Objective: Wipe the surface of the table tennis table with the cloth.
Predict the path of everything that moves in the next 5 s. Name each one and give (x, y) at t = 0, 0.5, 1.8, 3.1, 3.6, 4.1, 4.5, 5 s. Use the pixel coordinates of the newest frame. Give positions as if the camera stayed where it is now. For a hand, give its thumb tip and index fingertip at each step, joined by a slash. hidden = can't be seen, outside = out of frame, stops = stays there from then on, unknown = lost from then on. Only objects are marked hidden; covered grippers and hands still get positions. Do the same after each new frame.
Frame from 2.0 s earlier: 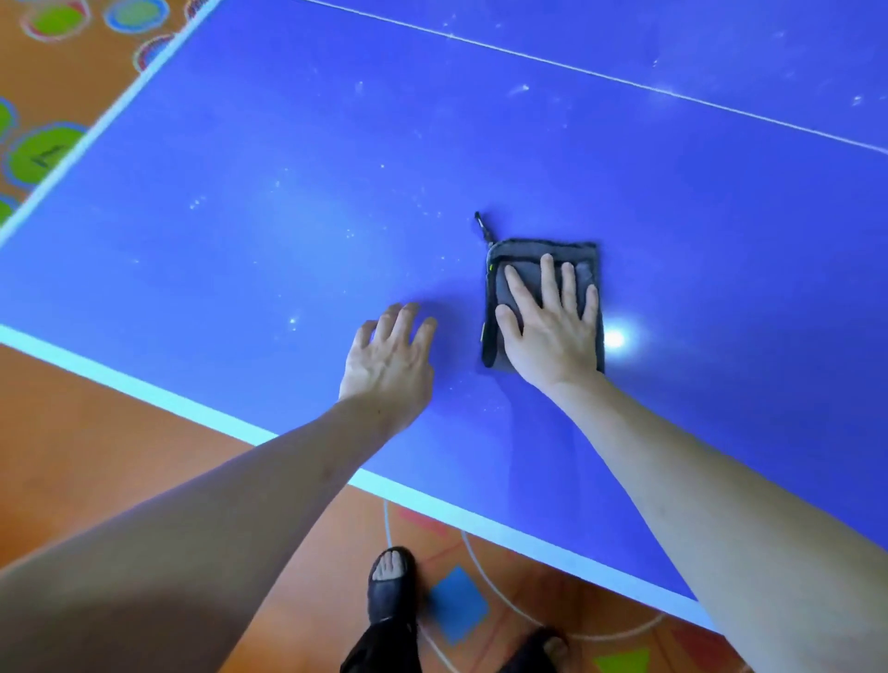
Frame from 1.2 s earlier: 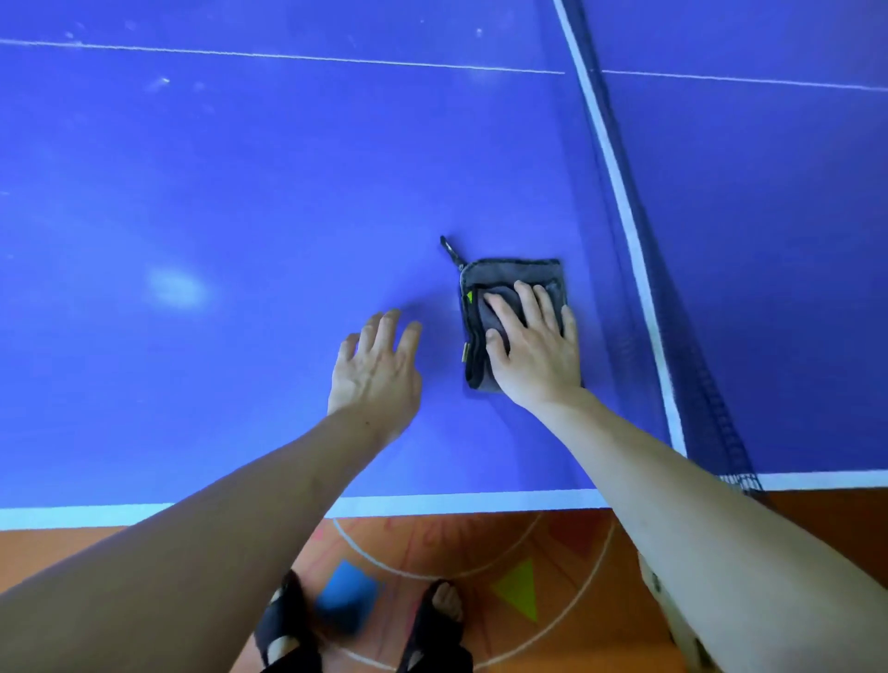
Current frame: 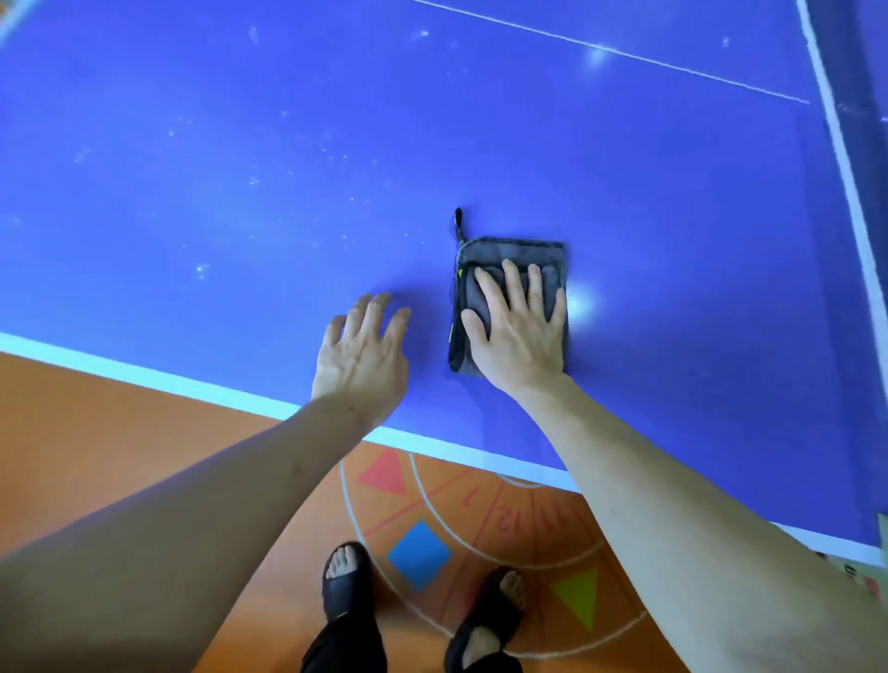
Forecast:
dark grey folded cloth: (509, 305) (445, 347) (796, 475) hidden (410, 411) (402, 358) (406, 342) (421, 260)
left hand: (387, 353)/(394, 314) (330, 384)/(337, 342) (657, 479)/(663, 439) (296, 470)/(300, 435) (300, 458)/(305, 421) (296, 377)/(302, 344) (310, 315)/(317, 282) (329, 221)/(339, 192)
right hand: (471, 312)/(484, 274) (420, 359)/(418, 319) (770, 473)/(769, 428) unknown

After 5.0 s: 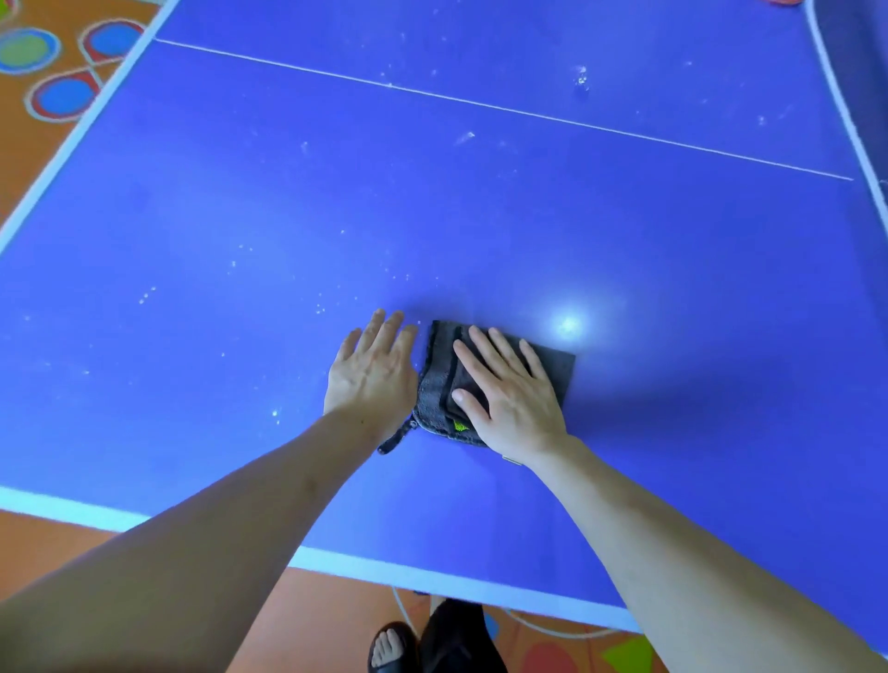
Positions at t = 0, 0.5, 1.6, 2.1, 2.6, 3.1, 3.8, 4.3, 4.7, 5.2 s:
dark grey folded cloth: (493, 389) (511, 238) (496, 167) (438, 320) (351, 532) (328, 545) (330, 460) (362, 299) (394, 167) (410, 115)
left hand: (400, 360)/(405, 325) (435, 222)/(437, 198) (412, 199)/(423, 170) (338, 355)/(363, 309) (229, 545)/(250, 481) (179, 551)/(197, 483) (218, 443)/(236, 395) (272, 303)/(280, 274) (317, 185)/(323, 159) (334, 164)/(341, 139)
right hand: (464, 387)/(467, 341) (485, 236)/(487, 201) (472, 168)/(469, 140) (406, 329)/(405, 287) (308, 554)/(310, 488) (293, 550)/(293, 495) (300, 455)/(297, 409) (333, 292)/(333, 259) (372, 155)/(371, 133) (386, 109)/(386, 85)

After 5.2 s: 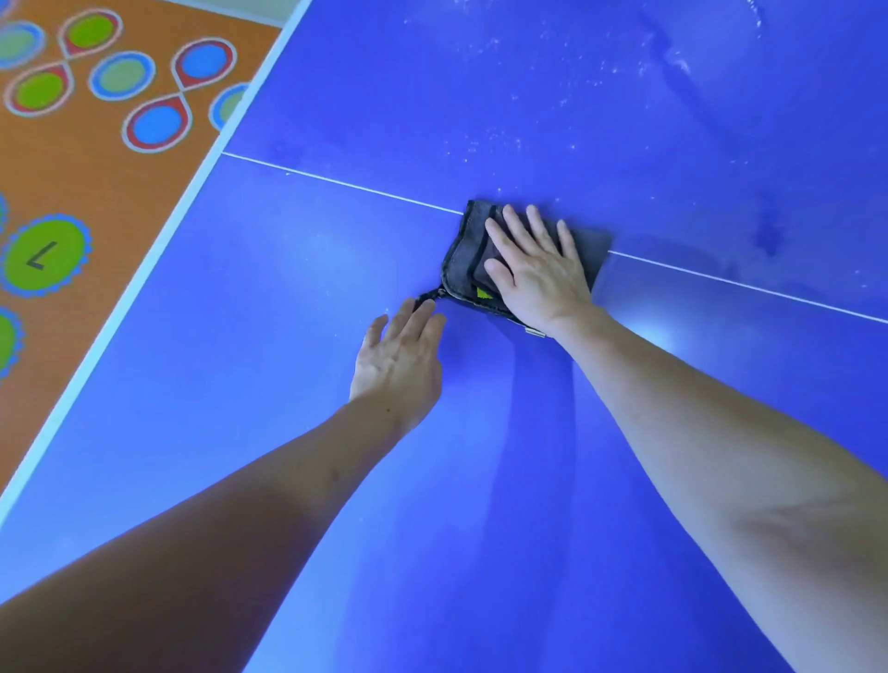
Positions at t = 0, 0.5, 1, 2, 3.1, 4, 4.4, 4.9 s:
dark grey folded cloth: (524, 265) (453, 403) outside outside (425, 232) (250, 514) outside outside
left hand: (424, 352)/(434, 310) (355, 472)/(370, 420) outside outside (302, 340)/(320, 303) (116, 591)/(146, 530) outside outside
right hand: (495, 261)/(496, 222) (416, 410)/(420, 357) outside/(282, 635) outside/(232, 613) (397, 216)/(402, 185) (212, 515)/(222, 460) outside outside

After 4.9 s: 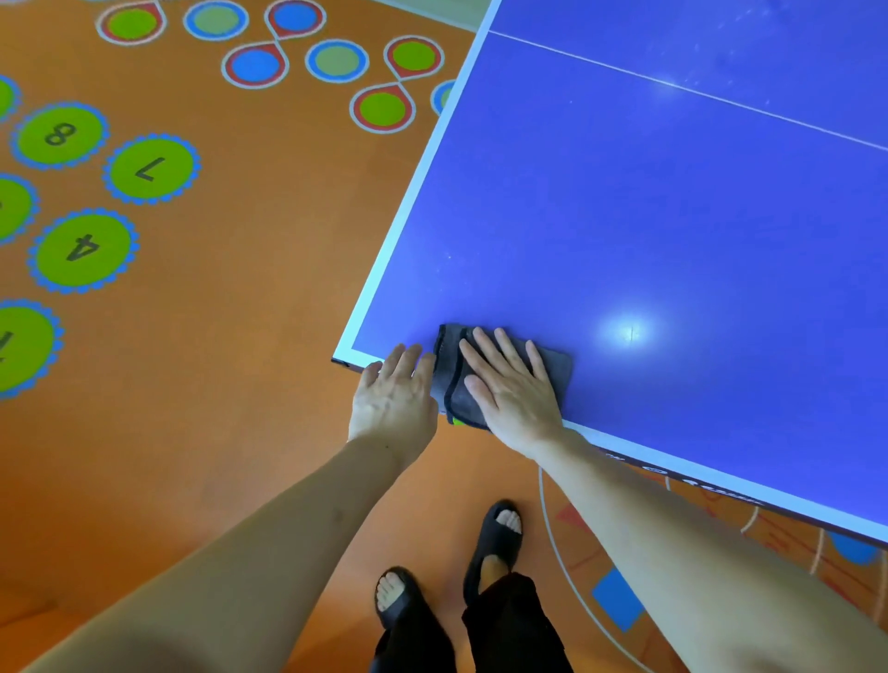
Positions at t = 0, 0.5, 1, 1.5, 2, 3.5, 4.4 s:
dark grey folded cloth: (499, 383) (523, 276) (558, 135) (576, 67) (537, 128) (399, 332) (485, 108)
left hand: (424, 386)/(425, 347) (457, 280)/(460, 252) (502, 146)/(503, 125) (508, 102)/(511, 82) (476, 162)/(479, 138) (313, 337)/(324, 310) (430, 135)/(433, 109)
right hand: (475, 374)/(469, 339) (501, 266)/(498, 238) (543, 122)/(538, 105) (562, 50)/(556, 37) (519, 121)/(515, 102) (371, 316)/(372, 284) (468, 88)/(465, 74)

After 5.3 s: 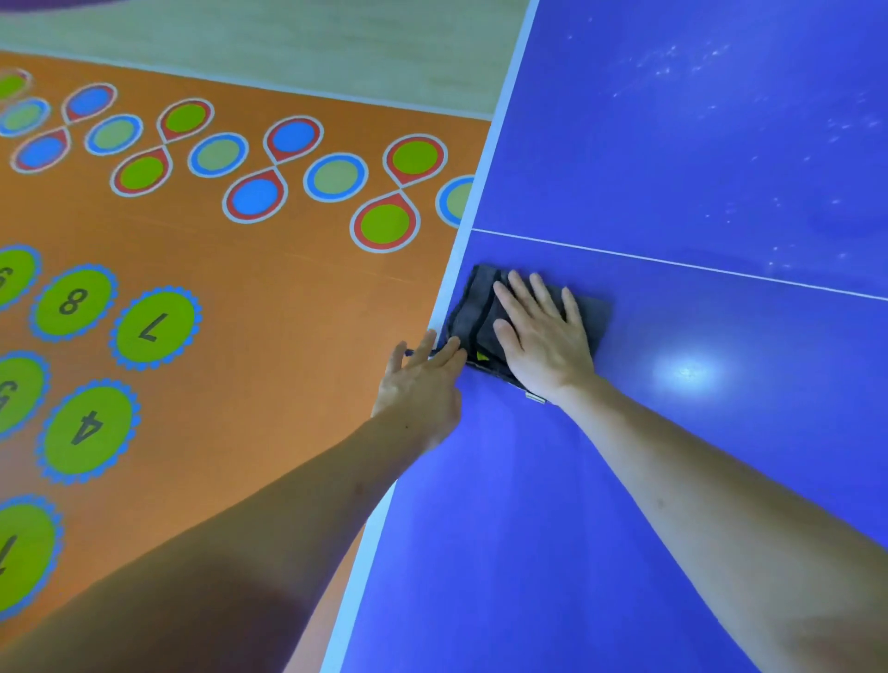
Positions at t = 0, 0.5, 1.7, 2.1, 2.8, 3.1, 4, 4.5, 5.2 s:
dark grey folded cloth: (527, 333) (536, 360) (526, 298) (508, 294) (654, 326) (867, 375) (621, 309) (513, 317) outside
left hand: (451, 381)/(460, 338) (439, 356)/(445, 322) (450, 366)/(443, 330) (452, 367)/(444, 329) (560, 374)/(546, 346) (749, 404)/(726, 373) (465, 348)/(460, 327) (430, 387)/(429, 359) (857, 475)/(829, 436)
right hand: (505, 318)/(504, 283) (506, 361)/(488, 333) (489, 284)/(500, 252) (470, 276)/(482, 244) (625, 307)/(632, 274) (842, 351)/(847, 317) (586, 289)/(598, 260) (480, 315)/(481, 283) outside

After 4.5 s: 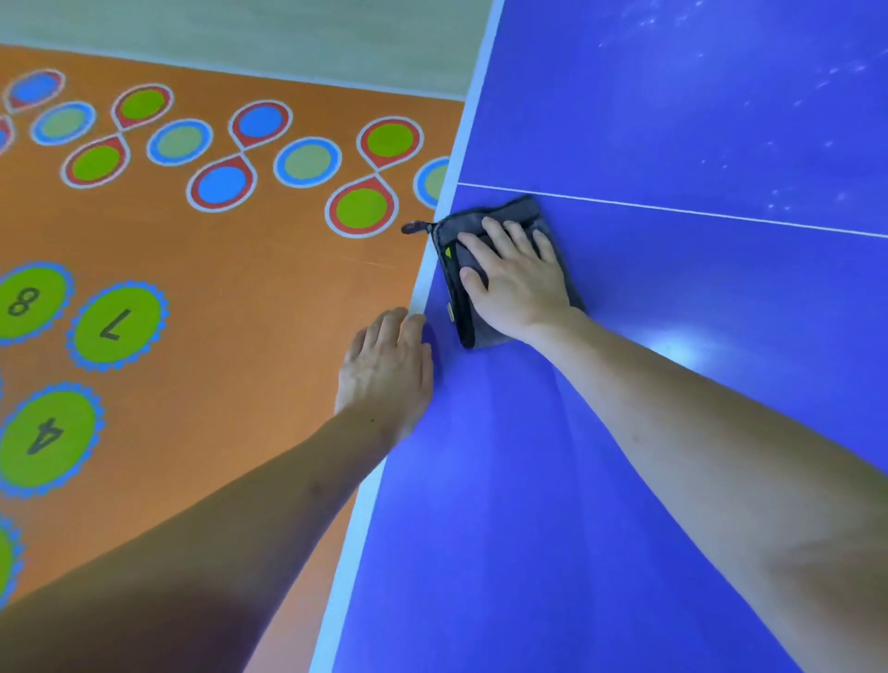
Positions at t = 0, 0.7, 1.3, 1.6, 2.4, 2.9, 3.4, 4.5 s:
dark grey folded cloth: (505, 272) outside (740, 372) (529, 325) (724, 419) outside (873, 551) (585, 568)
left hand: (419, 347)/(416, 320) (877, 408)/(843, 372) (609, 388)/(592, 359) (381, 388)/(381, 359) (582, 477)/(565, 432) outside (720, 575)/(693, 514) (434, 670)/(428, 597)
right hand: (470, 270)/(469, 237) outside (705, 350)/(707, 310) (490, 311)/(495, 276) (689, 421)/(665, 376) outside (834, 527)/(836, 470) (546, 583)/(524, 519)

